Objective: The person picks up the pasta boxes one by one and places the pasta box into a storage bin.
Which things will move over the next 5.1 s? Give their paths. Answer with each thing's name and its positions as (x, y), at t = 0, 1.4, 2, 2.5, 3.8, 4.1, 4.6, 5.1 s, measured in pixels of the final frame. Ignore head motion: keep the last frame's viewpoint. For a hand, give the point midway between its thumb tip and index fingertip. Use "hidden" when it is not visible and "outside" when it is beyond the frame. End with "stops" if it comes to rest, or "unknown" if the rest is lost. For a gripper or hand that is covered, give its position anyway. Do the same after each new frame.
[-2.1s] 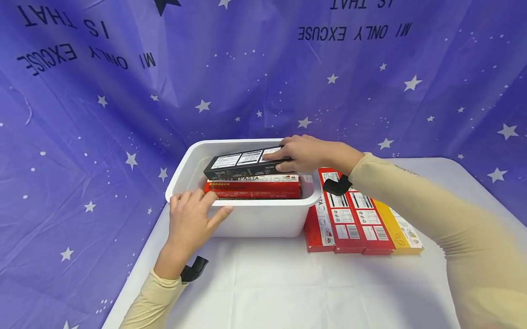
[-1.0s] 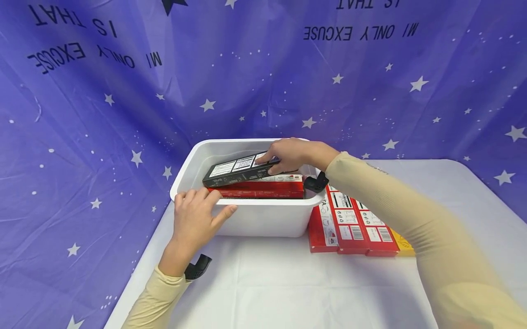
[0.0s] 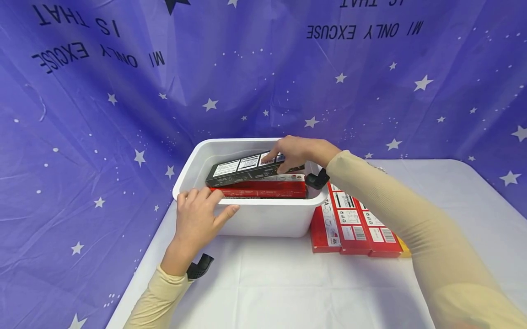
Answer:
black pasta box: (254, 168) (257, 180) stops
yellow pasta box: (405, 249) (405, 249) (405, 249) (405, 249) (396, 197) (398, 198) (400, 198) (403, 185)
right hand: (269, 168) (316, 148) (379, 170) (399, 191) (400, 218) (405, 219) (409, 217) (415, 203)

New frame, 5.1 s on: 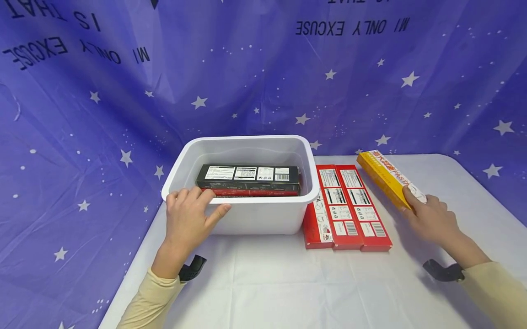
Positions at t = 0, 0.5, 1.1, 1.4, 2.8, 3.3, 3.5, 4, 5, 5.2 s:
yellow pasta box: (392, 180) (380, 162) (349, 138) (324, 138) (244, 160) (240, 160) (240, 159) (242, 160) (246, 167) (246, 167)
right hand: (404, 198) (395, 175) (370, 151) (346, 149) (256, 164) (252, 162) (253, 161) (256, 162) (264, 158) (273, 153)

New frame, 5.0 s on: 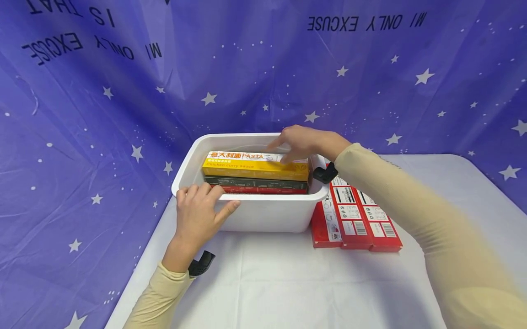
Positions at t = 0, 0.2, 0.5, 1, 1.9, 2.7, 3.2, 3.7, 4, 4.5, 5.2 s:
red pasta box: (373, 206) (373, 206) (373, 206) (373, 206) (373, 206) (373, 203) (376, 202) (384, 196) (384, 196) (389, 183) (366, 141)
right hand: (273, 156) (283, 151) (315, 149) (373, 157) (385, 190) (366, 215) (372, 214) (386, 216) (388, 215) (397, 198) (378, 153)

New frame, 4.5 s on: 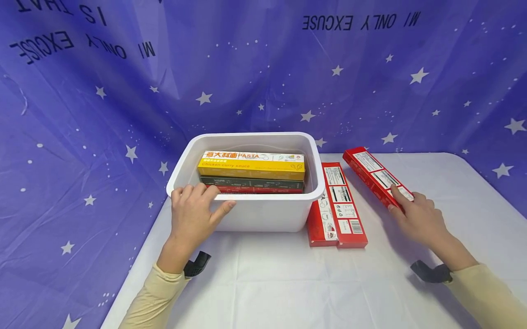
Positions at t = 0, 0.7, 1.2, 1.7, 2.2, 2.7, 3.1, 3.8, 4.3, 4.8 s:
red pasta box: (384, 182) (359, 140) (320, 138) (287, 151) (264, 169) (252, 177) (248, 179) (249, 183) stops
right hand: (392, 197) (373, 152) (340, 150) (310, 161) (288, 176) (268, 184) (251, 186) (248, 190) (249, 190) (254, 191)

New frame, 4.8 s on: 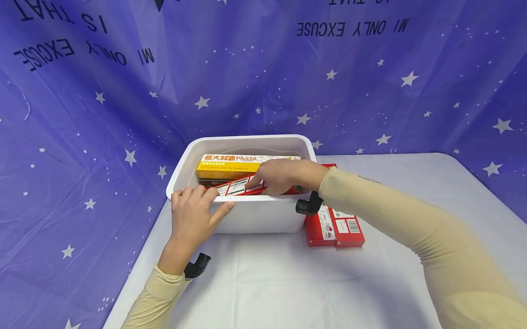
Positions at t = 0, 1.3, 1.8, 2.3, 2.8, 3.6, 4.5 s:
red pasta box: (346, 221) (346, 221) (346, 221) (346, 221) (346, 221) (346, 221) (341, 200)
right hand: (252, 192) (259, 198) (260, 196) (266, 190) (309, 161) (345, 172) (330, 208)

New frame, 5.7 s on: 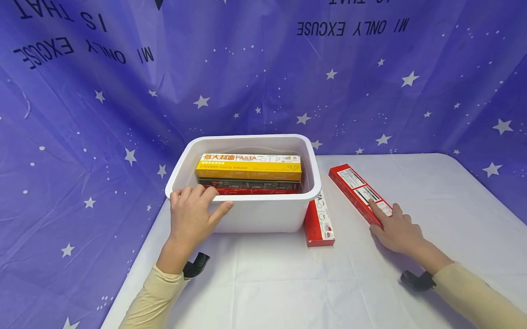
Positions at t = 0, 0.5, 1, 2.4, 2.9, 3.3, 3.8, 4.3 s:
red pasta box: (365, 196) (368, 196) (370, 198) (365, 145) (327, 138) (287, 153) (256, 174) (247, 180)
right hand: (372, 214) (374, 217) (379, 221) (381, 156) (344, 149) (308, 162) (273, 181) (257, 186)

